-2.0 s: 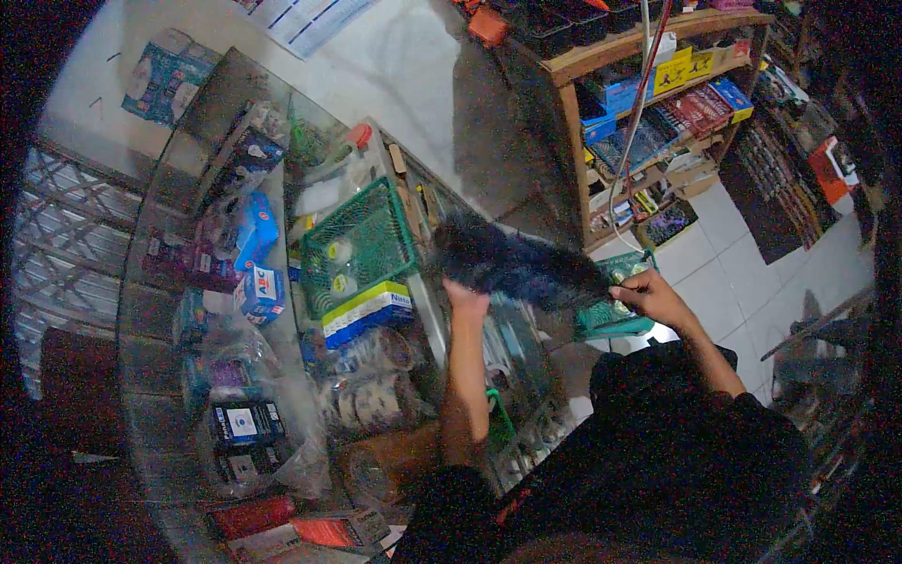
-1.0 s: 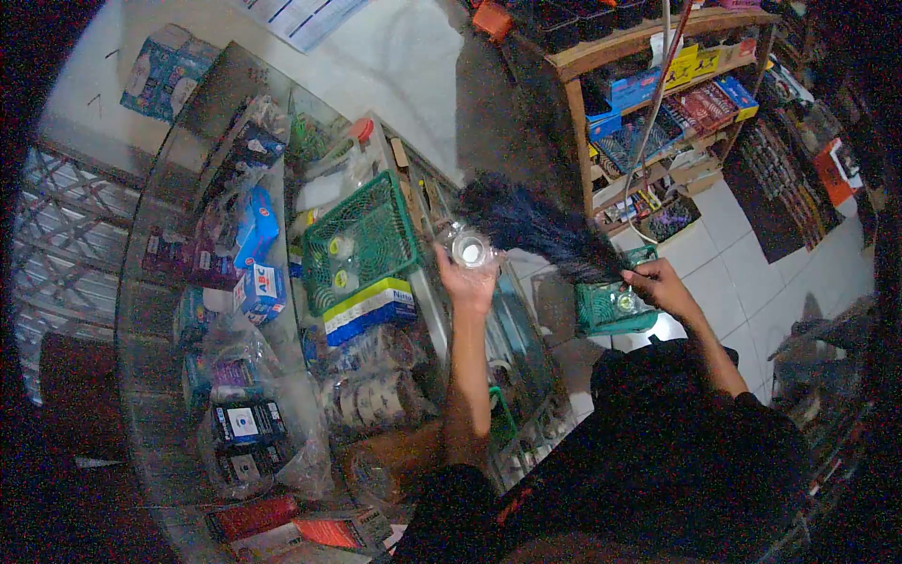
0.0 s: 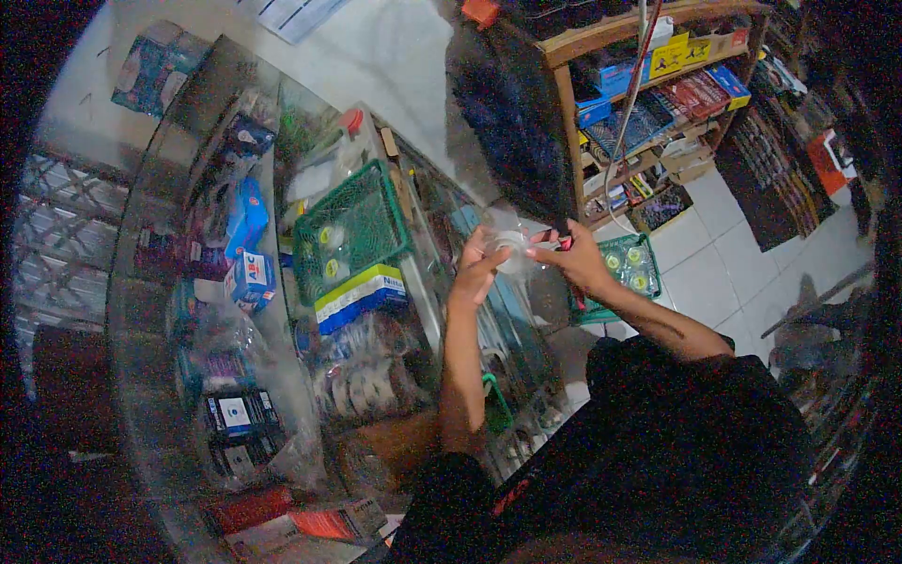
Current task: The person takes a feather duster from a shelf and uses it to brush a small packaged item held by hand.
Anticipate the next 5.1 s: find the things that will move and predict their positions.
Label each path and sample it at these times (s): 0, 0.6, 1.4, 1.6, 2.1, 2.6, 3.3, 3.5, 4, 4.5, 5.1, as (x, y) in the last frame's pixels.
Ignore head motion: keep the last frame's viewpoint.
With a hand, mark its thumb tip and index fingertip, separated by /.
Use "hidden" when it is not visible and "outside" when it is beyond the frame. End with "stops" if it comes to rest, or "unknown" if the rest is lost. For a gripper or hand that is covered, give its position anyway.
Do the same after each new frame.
dark feather duster with pink handle: (524, 148) (541, 149) (550, 157) (545, 160) (498, 224) (521, 227) (545, 268) (548, 256) (535, 246) (530, 238) (520, 256)
clear packaged roll with yellow-green label: (509, 245) (508, 244) (503, 244) (500, 245) (476, 252) (480, 245) (447, 240) (448, 235) (458, 239) (456, 240) (463, 227)
left hand: (507, 251)/(498, 229) (509, 248)/(498, 222) (506, 244)/(495, 224) (500, 241)/(489, 223) (474, 236)/(465, 222) (467, 234)/(470, 225) (414, 241)/(444, 218) (414, 245)/(441, 216) (412, 241)/(449, 210) (418, 236)/(455, 209) (424, 236)/(455, 211)
right hand: (539, 252)/(549, 238) (533, 246)/(548, 238) (534, 242)/(553, 238) (548, 244)/(561, 248) (569, 272)/(582, 287) (582, 290)/(598, 303) (618, 317)/(638, 329) (620, 310)/(641, 328) (611, 299)/(635, 316) (604, 293)/(629, 312) (602, 295)/(629, 314)

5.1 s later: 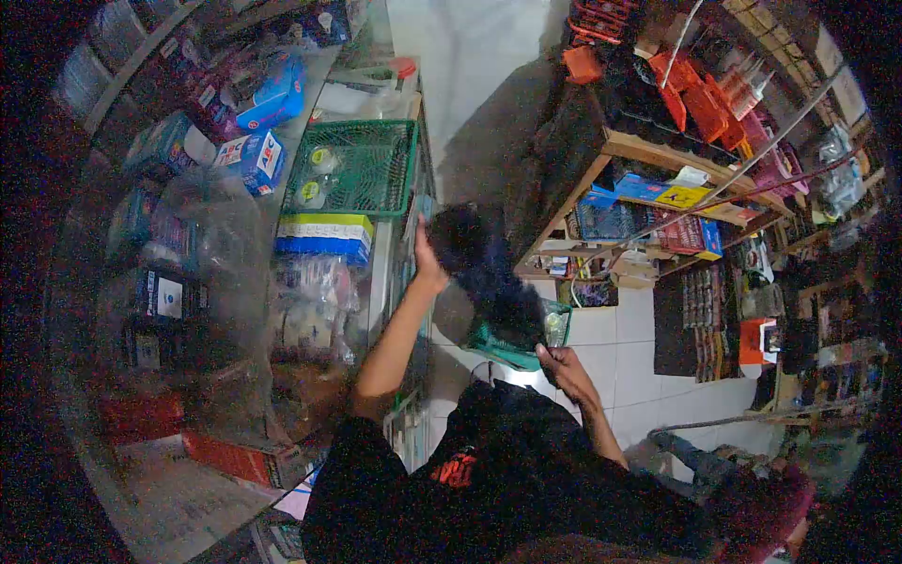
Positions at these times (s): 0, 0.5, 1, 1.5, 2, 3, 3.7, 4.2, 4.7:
dark feather duster with pink handle: (490, 279) (479, 281) (480, 293) (477, 295) (490, 297) (528, 272) (530, 284) (531, 241) (654, 71)
clear packaged roll with yellow-green label: (457, 229) (465, 223) (473, 230) (470, 232) (475, 242) (485, 260) (479, 256) (472, 242) (471, 234)
left hand: (419, 215)/(459, 211) (421, 219)/(457, 214) (427, 219)/(466, 217) (425, 218)/(464, 213) (420, 221)/(459, 217) (487, 268)/(480, 233) (483, 254)/(464, 224) (475, 248)/(450, 219) (473, 243)/(455, 222)
right hand: (541, 345)/(554, 369) (533, 346)/(543, 372) (533, 357)/(542, 383) (531, 358)/(538, 382) (530, 358)/(539, 381) (561, 347)/(570, 371) (557, 357)/(568, 379) (562, 318)/(568, 336) (630, 143)/(636, 134)

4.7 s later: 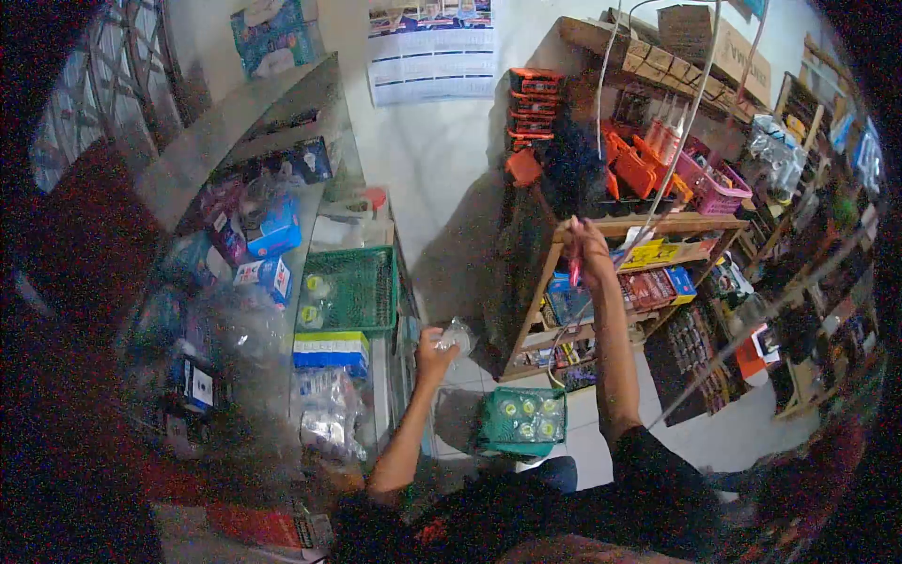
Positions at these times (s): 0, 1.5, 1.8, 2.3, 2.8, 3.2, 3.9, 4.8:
dark feather duster with pink handle: (575, 158) (554, 170) stops
clear packaged roll with yellow-green label: (454, 338) (440, 318) (385, 264) (333, 312) stops
left hand: (457, 346)/(439, 331) (449, 340)/(434, 320) (442, 333)/(420, 318) (445, 346)/(425, 331) (447, 347)/(433, 333) (457, 340)/(452, 333) (475, 341)/(471, 336) (480, 339)/(478, 333)
right hand: (570, 226)/(576, 217) (449, 303)/(448, 293) (396, 255)/(399, 243) (335, 305)/(340, 284) (343, 322)/(350, 302) (464, 290)/(457, 287) (522, 432)/(538, 419) (526, 432)/(526, 423)

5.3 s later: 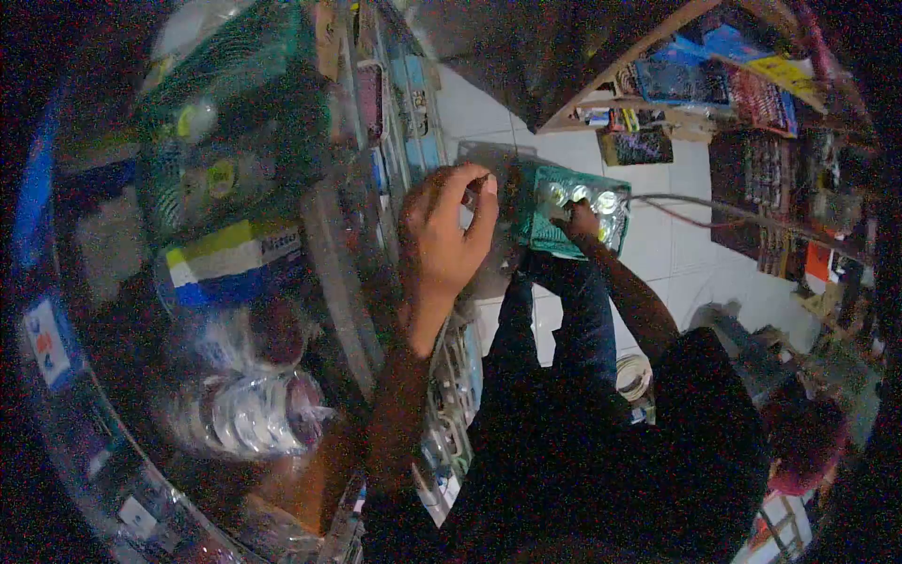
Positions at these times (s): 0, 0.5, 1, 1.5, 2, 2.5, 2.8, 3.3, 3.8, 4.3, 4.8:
dark feather duster with pink handle: hidden hidden hidden hidden (579, 146) (465, 239) (497, 224) (497, 215) (480, 246) (472, 258) (473, 242)
clear packaged roll with yellow-green label: (575, 221) (522, 214) (478, 242) (414, 245) (387, 257) hidden hidden hidden (399, 208) (380, 264) (409, 190)
left hand: (490, 185)/(481, 175) (483, 202)/(467, 177) (465, 213)/(497, 203) (403, 178)/(454, 170) (348, 190)/(415, 166) (370, 182)/(416, 168) (342, 190)/(417, 165) (331, 195)/(399, 159) (347, 177)/(413, 147) (338, 193)/(409, 191) (366, 162)/(435, 145)
right hand: (552, 221)/(567, 210) (548, 205)/(537, 200) (638, 152)/(635, 117) (802, 67)/(760, 42) (562, 377)/(564, 354) (515, 375)/(529, 373) (562, 358)/(559, 363) (561, 345)/(562, 340) (557, 360)/(562, 347) (552, 366)/(553, 367) (554, 353)/(554, 350)

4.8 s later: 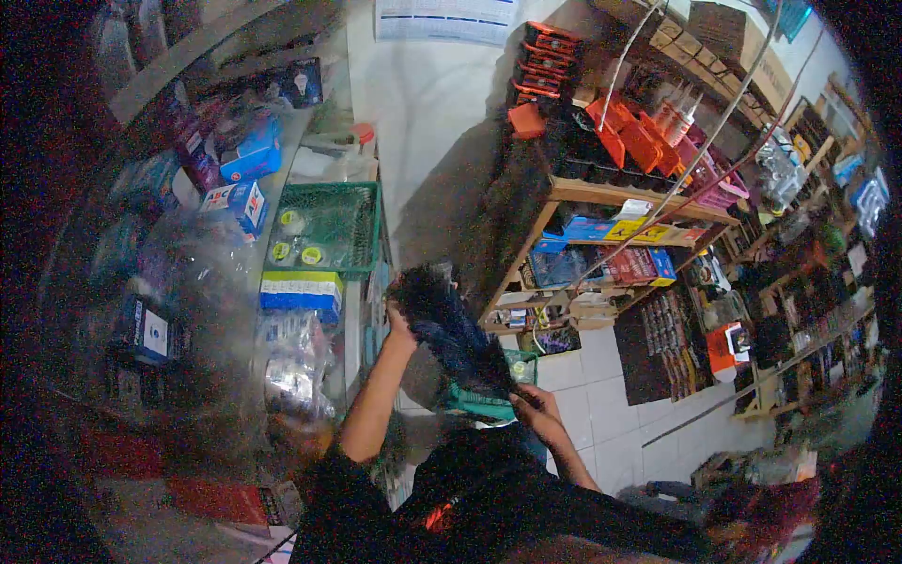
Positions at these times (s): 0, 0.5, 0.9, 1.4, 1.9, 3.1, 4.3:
dark feather duster with pink handle: (454, 333) (460, 330) (463, 326) (462, 329) (451, 341) (486, 323) (462, 334)
clear packaged roll with yellow-green label: (438, 275) hidden hidden hidden (439, 283) (424, 293) (432, 278)

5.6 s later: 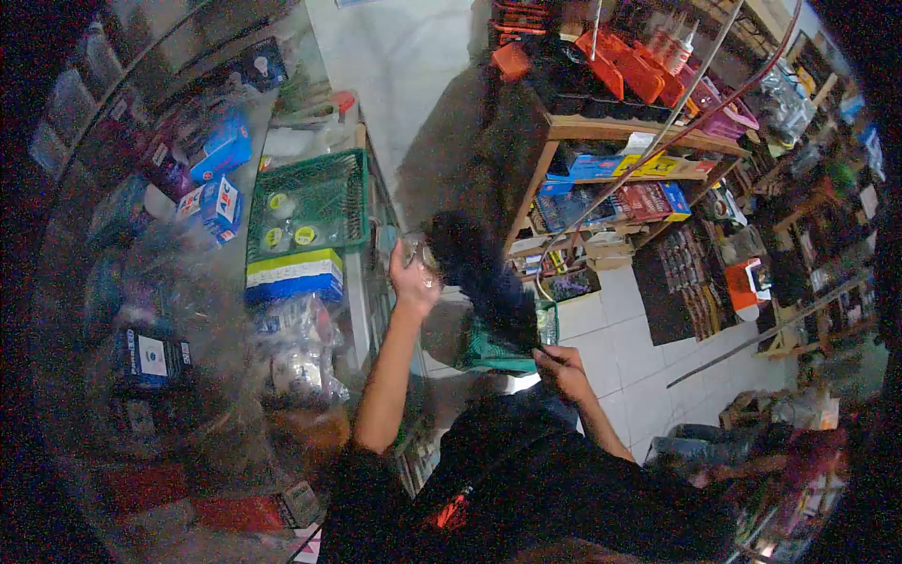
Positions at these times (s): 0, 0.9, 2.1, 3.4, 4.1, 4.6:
dark feather duster with pink handle: (486, 282) (473, 295) (480, 290) (484, 282) (473, 295) (474, 296)
clear packaged roll with yellow-green label: (421, 258) (426, 240) (420, 262) (424, 261) hidden hidden

